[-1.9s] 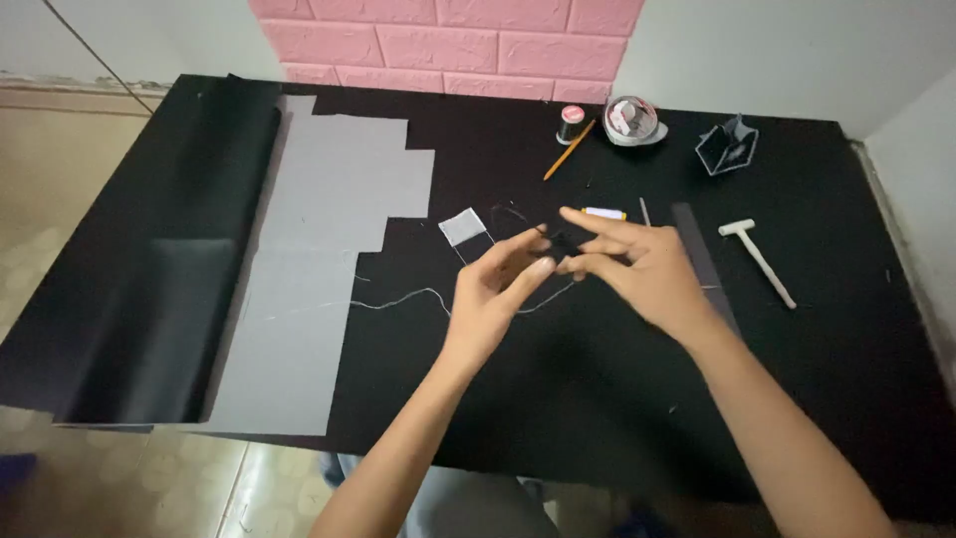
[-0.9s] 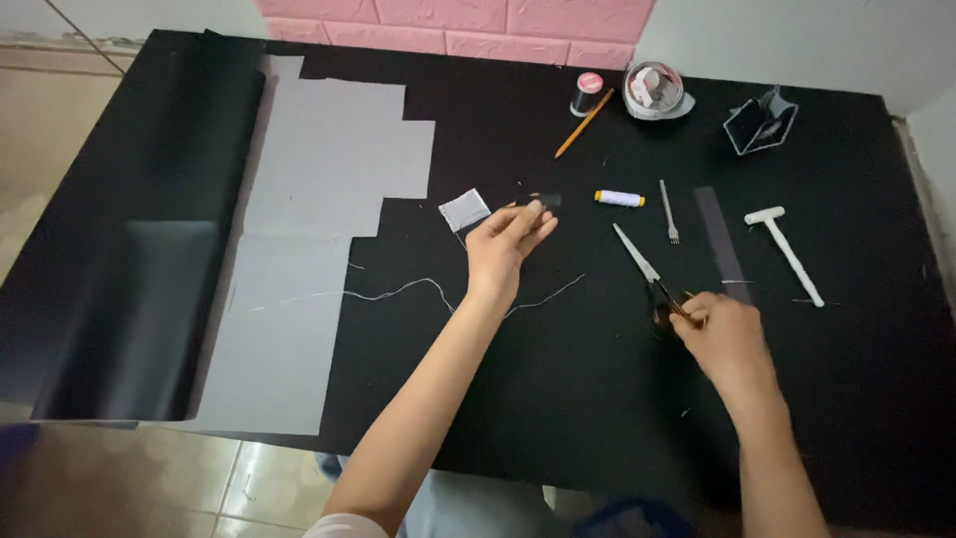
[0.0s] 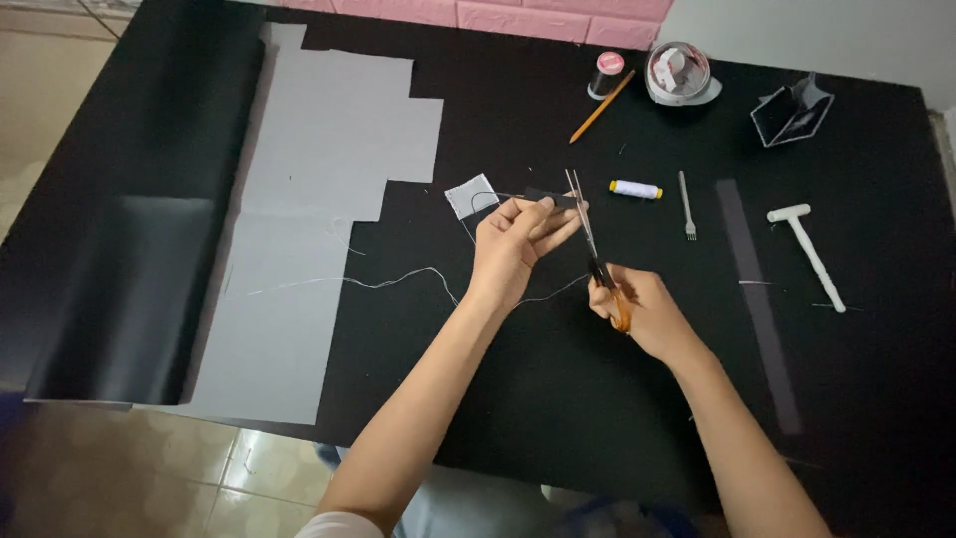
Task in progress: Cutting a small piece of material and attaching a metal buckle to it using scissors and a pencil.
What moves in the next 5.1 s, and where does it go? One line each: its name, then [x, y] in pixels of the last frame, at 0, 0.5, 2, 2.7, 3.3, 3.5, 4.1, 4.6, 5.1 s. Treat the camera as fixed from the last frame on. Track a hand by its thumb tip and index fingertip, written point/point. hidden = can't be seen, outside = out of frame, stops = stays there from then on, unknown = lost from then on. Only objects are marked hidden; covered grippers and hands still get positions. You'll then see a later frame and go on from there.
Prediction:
right hand: [575, 288]/[594, 307] [580, 290]/[599, 313] [582, 294]/[598, 318] [565, 296]/[583, 315] [572, 292]/[586, 317] [573, 292]/[597, 323] [578, 290]/[595, 321] [574, 293]/[597, 326] [577, 295]/[604, 326]

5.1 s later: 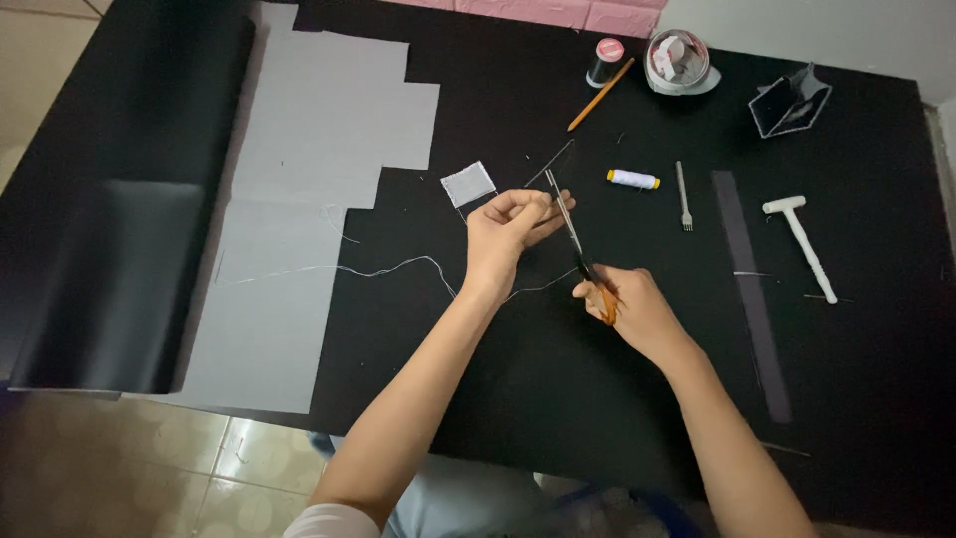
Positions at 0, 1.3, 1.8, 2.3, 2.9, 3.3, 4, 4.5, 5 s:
orange-handled scissors: [580, 256] [582, 257] [584, 259] [611, 246] [587, 256] stops
small black leather piece: [550, 191] [549, 195] [546, 197] [541, 184] [572, 199] [580, 209] [576, 211] stops
left hand: [556, 197]/[555, 192] [558, 194]/[556, 190] [552, 201]/[552, 197] [530, 190]/[532, 184] [574, 204]/[570, 197] [583, 220]/[579, 208] [576, 219]/[577, 209] [573, 218]/[573, 206] [568, 207]/[572, 214]
right hand: [572, 284]/[599, 316] [573, 282]/[601, 314] [578, 285]/[599, 316] [600, 274]/[621, 305] [565, 289]/[592, 312] [576, 280]/[597, 309] [581, 287]/[599, 314] [583, 287]/[605, 313] [583, 288]/[607, 311]

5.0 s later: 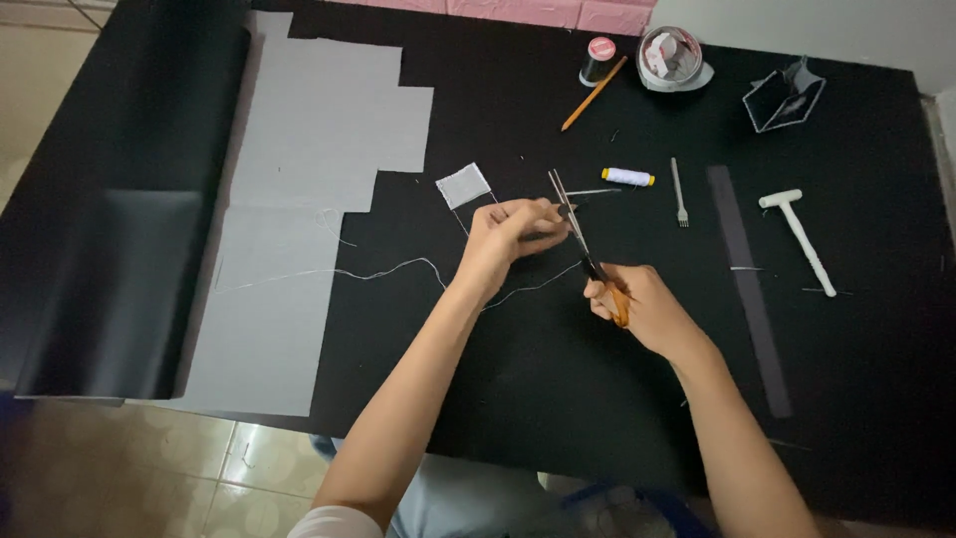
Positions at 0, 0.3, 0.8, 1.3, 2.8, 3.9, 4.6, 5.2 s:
orange-handled scissors: [587, 257] [585, 256] [584, 255] [583, 255] [585, 256] [658, 254] stops
small black leather piece: [565, 209] [567, 207] [562, 206] [560, 205] [558, 198] [494, 244] [486, 246] hidden
left hand: [560, 206]/[565, 214] [568, 215]/[567, 208] [568, 213]/[567, 205] [564, 209]/[562, 203] [551, 206]/[550, 204] [486, 249]/[481, 238] [481, 249]/[481, 237] [699, 440]/[731, 451]
right hand: [578, 286]/[603, 309] [578, 287]/[595, 312] [578, 284]/[598, 312] [582, 289]/[597, 312] [575, 289]/[603, 318] [665, 279]/[688, 272] [664, 280]/[689, 275] [671, 288]/[683, 276]

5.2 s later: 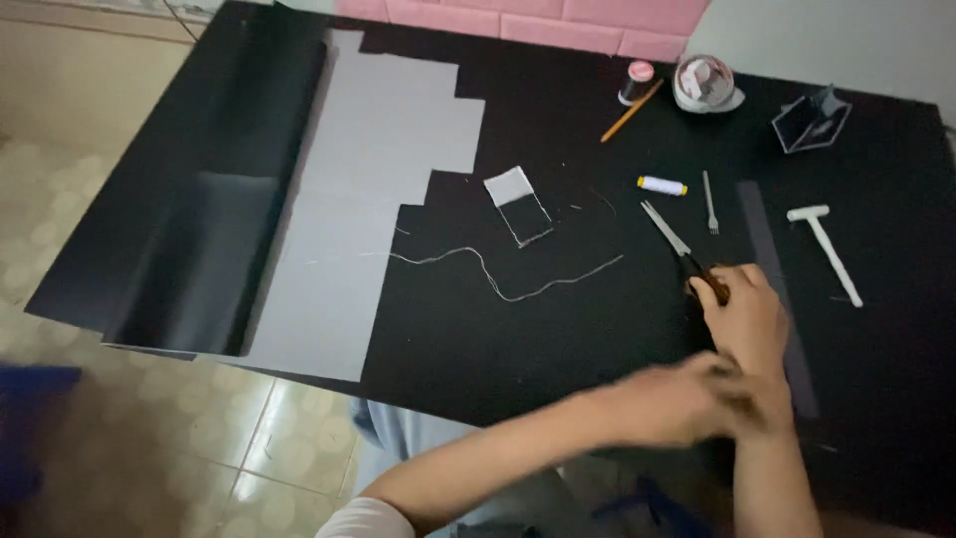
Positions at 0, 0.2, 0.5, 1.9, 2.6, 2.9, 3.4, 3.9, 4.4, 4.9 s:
orange-handled scissors: [687, 256] [687, 248] [675, 234] [449, 211] [442, 207] [435, 189] [435, 184] [441, 194] [509, 200] [507, 144]
left hand: [723, 423]/[754, 433] [616, 310]/[639, 296] [458, 183]/[448, 149] [437, 154]/[430, 149] [435, 163]/[438, 158] [432, 167]/[436, 161] [432, 168]/[439, 159] [434, 170]/[439, 163] [425, 165]/[428, 162] [426, 167]/[425, 164]
right hand: [698, 285]/[709, 277] [701, 281]/[710, 271] [679, 266]/[679, 251] [439, 213]/[446, 259] [436, 213]/[425, 250] [420, 198]/[414, 226] [446, 194]/[417, 207] [448, 200]/[426, 215] [498, 198]/[532, 244] [507, 151]/[536, 174]

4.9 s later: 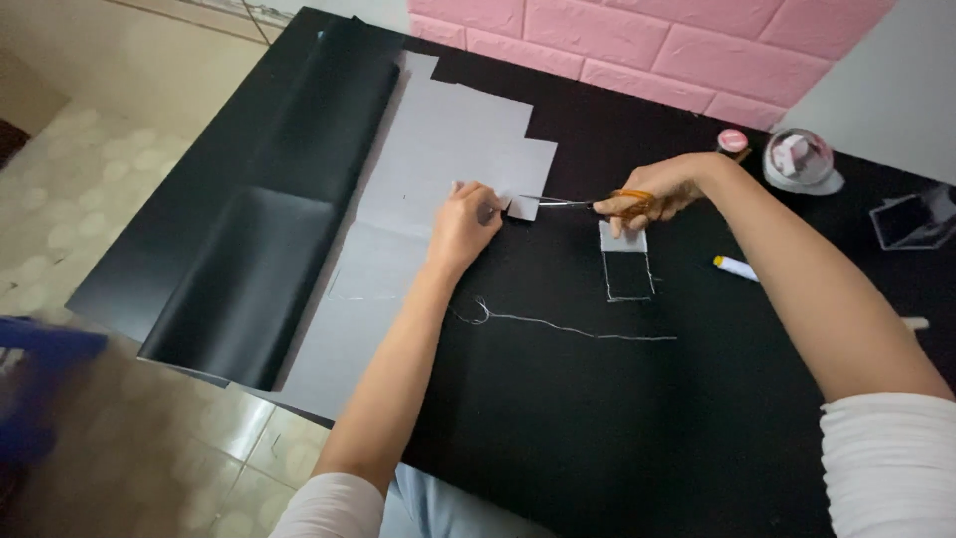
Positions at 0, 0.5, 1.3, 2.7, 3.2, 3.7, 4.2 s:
orange-handled scissors: [589, 203] [577, 196] [578, 199] [759, 274] [773, 308] [677, 333] [671, 333]
small gray square of material: [523, 208] [523, 208] [525, 205] [688, 295] [698, 314] [654, 274] [664, 283]
left hand: [494, 211]/[495, 210] [495, 211]/[497, 212] [514, 211]/[515, 211] [667, 298]/[672, 308] [707, 324]/[709, 308] [659, 275]/[655, 280] [671, 284]/[664, 292]
right hand: [589, 212]/[615, 239] [581, 208]/[612, 229] [585, 217]/[623, 221] [705, 292]/[721, 309] [719, 318]/[726, 325] [654, 342]/[658, 375] [645, 350]/[658, 381]

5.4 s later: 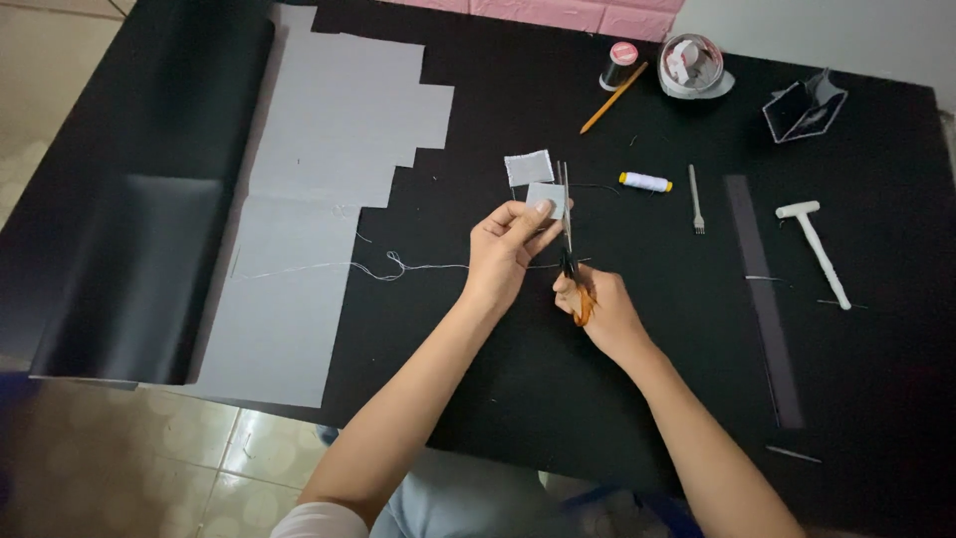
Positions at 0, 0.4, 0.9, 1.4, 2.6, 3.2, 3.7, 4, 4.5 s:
left hand: [551, 200]/[546, 214] [539, 200]/[537, 211] [536, 197]/[534, 206] [566, 214]/[566, 214] [557, 212]/[557, 207] [550, 209]/[551, 206] [545, 205]/[543, 199] [539, 202]/[538, 199] [532, 200]/[531, 199]

